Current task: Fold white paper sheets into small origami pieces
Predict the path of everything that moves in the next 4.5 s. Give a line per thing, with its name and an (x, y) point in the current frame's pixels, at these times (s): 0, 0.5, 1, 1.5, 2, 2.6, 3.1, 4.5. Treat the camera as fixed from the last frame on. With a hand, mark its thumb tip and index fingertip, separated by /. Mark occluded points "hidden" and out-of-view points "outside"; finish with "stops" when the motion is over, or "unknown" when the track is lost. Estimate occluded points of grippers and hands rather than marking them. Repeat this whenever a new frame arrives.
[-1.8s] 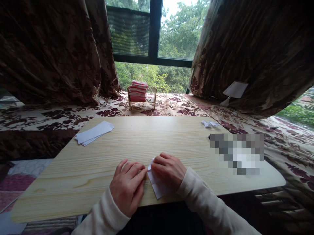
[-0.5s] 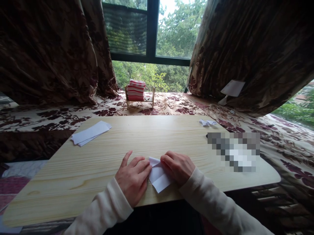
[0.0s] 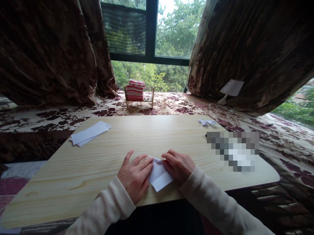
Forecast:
left hand: (151, 174)/(157, 166) (150, 174)/(157, 166) (147, 179)/(154, 170) (147, 179)/(153, 170) (147, 180)/(153, 171) (141, 168)/(146, 166) (149, 174)/(152, 168) (152, 159)/(149, 165)
right hand: (164, 160)/(162, 159) (164, 164)/(161, 164) (164, 166)/(163, 167) (159, 167)/(151, 161) (159, 165)/(153, 160) (167, 168)/(160, 162) (167, 168)/(161, 162) (158, 158)/(159, 162)

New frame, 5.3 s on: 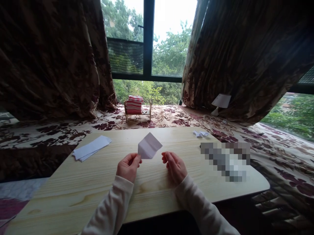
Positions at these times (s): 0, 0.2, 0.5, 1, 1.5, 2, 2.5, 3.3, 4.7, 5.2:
white folded origami paper: (149, 146) (152, 148) (148, 155) (155, 181) (157, 185) (155, 189) (153, 189) (153, 189) (153, 191) (153, 193)
left hand: (142, 156)/(141, 157) (149, 160)/(146, 163) (148, 160)/(148, 162) (149, 183)/(148, 185) (148, 190)/(155, 183) (148, 188)/(154, 181) (148, 189)/(152, 184) (149, 188)/(152, 184) (149, 187)/(154, 181) (150, 189)/(155, 181)
right hand: (166, 153)/(162, 156) (152, 161)/(151, 163) (152, 162)/(152, 165) (159, 173)/(159, 177) (157, 174)/(159, 175) (157, 179)/(157, 183) (155, 186)/(156, 188) (156, 186)/(157, 189) (158, 194)/(158, 194) (156, 184)/(154, 183)

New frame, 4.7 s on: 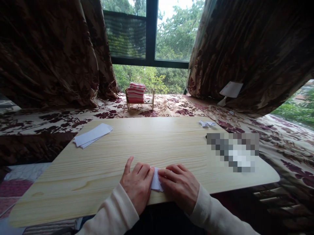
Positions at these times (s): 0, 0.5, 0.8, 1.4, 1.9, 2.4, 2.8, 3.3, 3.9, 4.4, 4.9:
white folded origami paper: (156, 180) (156, 181) (159, 181) (161, 178) (164, 181) (165, 183) (164, 184) (161, 184) (160, 184) (163, 183) (163, 183)
left hand: (151, 176)/(156, 170) (152, 178)/(157, 170) (153, 179)/(157, 172) (158, 184)/(156, 179) (154, 188)/(162, 183) (160, 189)/(167, 181) (159, 190)/(166, 181) (158, 192)/(163, 183) (159, 174)/(160, 175) (156, 174)/(159, 177) (159, 175)/(160, 179)
right hand: (161, 183)/(160, 182) (158, 173)/(157, 172) (164, 176)/(163, 176) (167, 186)/(160, 178) (181, 178)/(171, 172) (163, 168)/(161, 164) (162, 166)/(161, 167) (162, 173)/(162, 177) (164, 179)/(162, 176) (172, 193)/(166, 189) (173, 193)/(166, 190)

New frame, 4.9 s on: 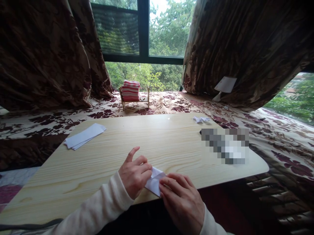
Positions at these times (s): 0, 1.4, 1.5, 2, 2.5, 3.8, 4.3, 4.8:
left hand: (150, 173)/(152, 177) (153, 183)/(153, 180) (153, 184)/(153, 180) (153, 183)/(153, 178) (153, 182)/(157, 174) (152, 181)/(152, 176) (152, 184)/(152, 178) (139, 183)/(145, 177)
right hand: (164, 190)/(157, 187) (165, 192)/(158, 190) (167, 191)/(158, 185) (168, 183)/(159, 175) (168, 180)/(160, 176) (153, 172)/(153, 171) (168, 178)/(163, 176) (164, 184)/(156, 178)

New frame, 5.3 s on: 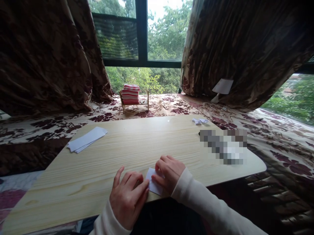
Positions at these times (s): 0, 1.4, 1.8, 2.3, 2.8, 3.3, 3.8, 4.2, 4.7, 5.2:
white folded origami paper: (154, 181) (146, 149) (149, 153) (146, 150) (143, 149) (142, 147) (149, 149) (146, 141) stops
left hand: (146, 186)/(152, 183) (145, 144)/(146, 148) (147, 145)/(148, 150) (144, 142)/(143, 149) (143, 140)/(143, 144) (140, 138)/(141, 139) (145, 144)/(145, 150) (141, 140)/(142, 144) (144, 141)/(143, 149) (142, 141)/(141, 150)
right hand: (155, 175)/(158, 171) (146, 140)/(147, 146) (146, 141)/(147, 144) (146, 140)/(146, 145) (144, 143)/(145, 147) (146, 140)/(146, 144) (148, 139)/(148, 143) (149, 136)/(148, 139) (146, 140)/(145, 143) (148, 137)/(147, 143)

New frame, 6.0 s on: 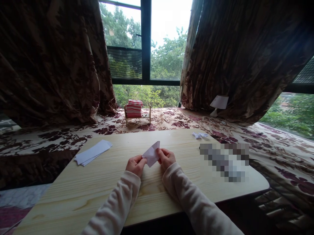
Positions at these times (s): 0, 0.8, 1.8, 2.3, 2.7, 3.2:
white folded origami paper: (151, 154) (147, 156) (152, 184) stops
left hand: (147, 158)/(145, 165) (142, 151)/(143, 158) (143, 172)/(140, 173) (154, 194)/(153, 182) stops
right hand: (157, 148)/(155, 154) (154, 151)/(151, 154) (159, 176)/(159, 178) (158, 181)/(158, 183) (157, 182)/(156, 182) (156, 183)/(154, 183)

